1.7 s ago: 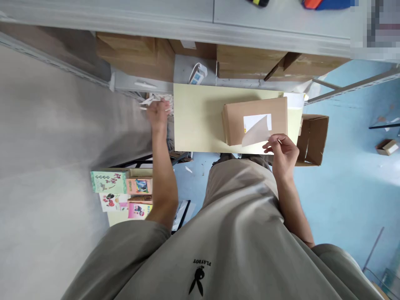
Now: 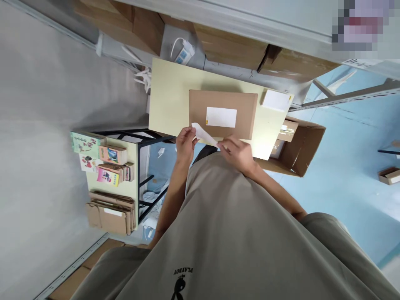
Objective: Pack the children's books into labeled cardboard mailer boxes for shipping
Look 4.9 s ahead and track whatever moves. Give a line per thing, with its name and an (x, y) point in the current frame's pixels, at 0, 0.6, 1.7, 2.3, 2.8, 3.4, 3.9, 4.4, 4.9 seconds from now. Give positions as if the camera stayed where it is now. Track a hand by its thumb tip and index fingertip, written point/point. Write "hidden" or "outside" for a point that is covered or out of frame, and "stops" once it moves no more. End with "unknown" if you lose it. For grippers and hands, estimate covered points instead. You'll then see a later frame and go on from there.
white shipping label: (206, 136) (221, 116) (222, 117) (221, 118) (221, 117) (223, 117) hidden hidden hidden
sealed brown mailer box: (223, 115) (223, 115) (223, 115) (223, 115) (223, 115) (222, 114) (221, 144) (235, 149) (318, 187)
left hand: (196, 124)/(194, 132) (210, 110)/(207, 113) (211, 111)/(205, 97) (214, 136)/(210, 116) (213, 138)/(212, 120) (201, 137)/(195, 124) (198, 134)/(199, 131) (212, 141)/(210, 139) (301, 192)/(295, 184)
right hand: (218, 144)/(217, 147) (236, 115)/(236, 121) (232, 119)/(231, 114) (228, 124)/(239, 108) (212, 131)/(216, 117) (241, 139)/(246, 132) (243, 157)/(255, 149) (261, 162)/(257, 165) (336, 192)/(333, 189)

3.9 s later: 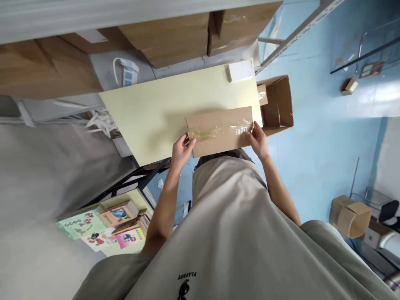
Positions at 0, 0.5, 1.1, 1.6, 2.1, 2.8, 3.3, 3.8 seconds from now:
sealed brown mailer box: (220, 132) (235, 128) (314, 119) (290, 118) hidden hidden hidden hidden
left hand: (196, 135)/(194, 133) (211, 134)/(208, 134) (306, 130)/(297, 129) (281, 126)/(276, 125) unknown
right hand: (246, 131)/(250, 119) (264, 126)/(260, 131) (328, 115)/(324, 116) (303, 117)/(301, 116) (288, 117)/(285, 116) (269, 121)/(260, 117) (176, 217)/(174, 201) (120, 256)/(129, 235)

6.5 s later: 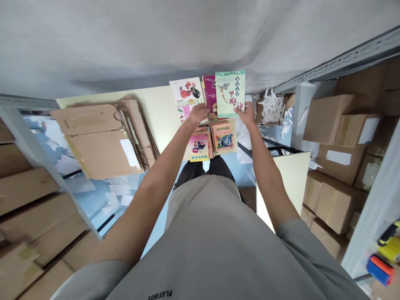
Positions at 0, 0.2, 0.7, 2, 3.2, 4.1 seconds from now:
light green book with red Chinese title: (231, 94) (229, 88) (200, 118) (205, 148) stops
flattened cardboard mailer with one label: (99, 142) (99, 142) (99, 142) (99, 142) (104, 142) (78, 131)
right hand: (233, 108)/(240, 105) (232, 100)/(238, 96) (201, 118)/(206, 91) (214, 147)/(215, 147) (131, 153)/(138, 146) (106, 146)/(127, 128)

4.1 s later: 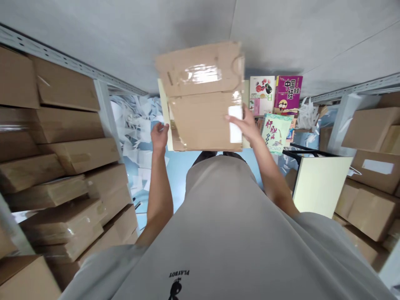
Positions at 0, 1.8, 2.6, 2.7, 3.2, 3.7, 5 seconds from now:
light green book with red Chinese title: (276, 133) (276, 133) (276, 133) (276, 133) (276, 133) (271, 132) (228, 103)
flattened cardboard mailer with one label: (203, 100) (265, 112) (208, 116) (212, 120) (224, 134) hidden hidden
flattened cardboard mailer with two labels: hidden (166, 109) (91, 96) (159, 88) (198, 113) stops
left hand: (169, 122)/(162, 121) (151, 129)/(147, 123) (77, 154)/(58, 143) (141, 134)/(130, 132) (185, 129)/(175, 120) unknown
right hand: (221, 115)/(227, 105) (268, 129)/(277, 125) (214, 112)/(219, 110) (229, 114)/(220, 114) (242, 125)/(243, 122) (271, 138)/(275, 134) (231, 107)/(233, 103)

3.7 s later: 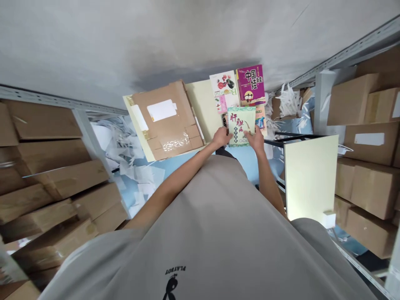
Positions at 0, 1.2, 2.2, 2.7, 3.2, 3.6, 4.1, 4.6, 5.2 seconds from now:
light green book with red Chinese title: (241, 126) (184, 107) (170, 106) (149, 117) (159, 120) (223, 136) (317, 205) (345, 230) (373, 219)
small pink book with yellow stripe: hidden hidden (202, 109) (204, 110) (214, 114) (222, 117) (232, 122) stops
right hand: (243, 132)/(249, 126) (188, 110)/(195, 105) (172, 107)/(183, 104) (205, 119)/(214, 109) unknown

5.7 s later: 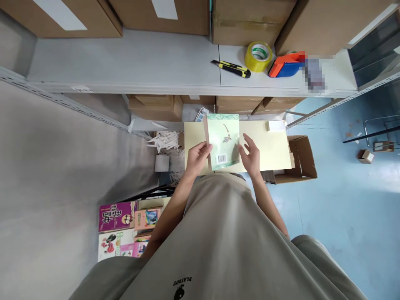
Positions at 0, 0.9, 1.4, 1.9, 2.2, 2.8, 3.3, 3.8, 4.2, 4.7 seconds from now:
light green book with red Chinese title: (223, 142) (257, 131) (268, 132) (268, 124) (258, 133) (253, 133) (251, 137) (250, 133) (249, 139) (255, 140)
left hand: (214, 145)/(214, 147) (239, 127)/(230, 124) (258, 137)/(251, 141) (272, 143)/(261, 134) (246, 136)/(239, 135) (247, 134)/(233, 137) (235, 135)/(229, 129) (238, 133)/(231, 142) (245, 137)/(232, 133) (267, 153)/(256, 136)
right hand: (236, 144)/(236, 136) (269, 130)/(257, 126) (283, 130)/(267, 128) (267, 129)/(258, 123) (268, 131)/(256, 131) (259, 140)/(257, 131) (270, 128)/(258, 127) (264, 134)/(258, 140) (265, 136)/(255, 135) (262, 141)/(251, 140)

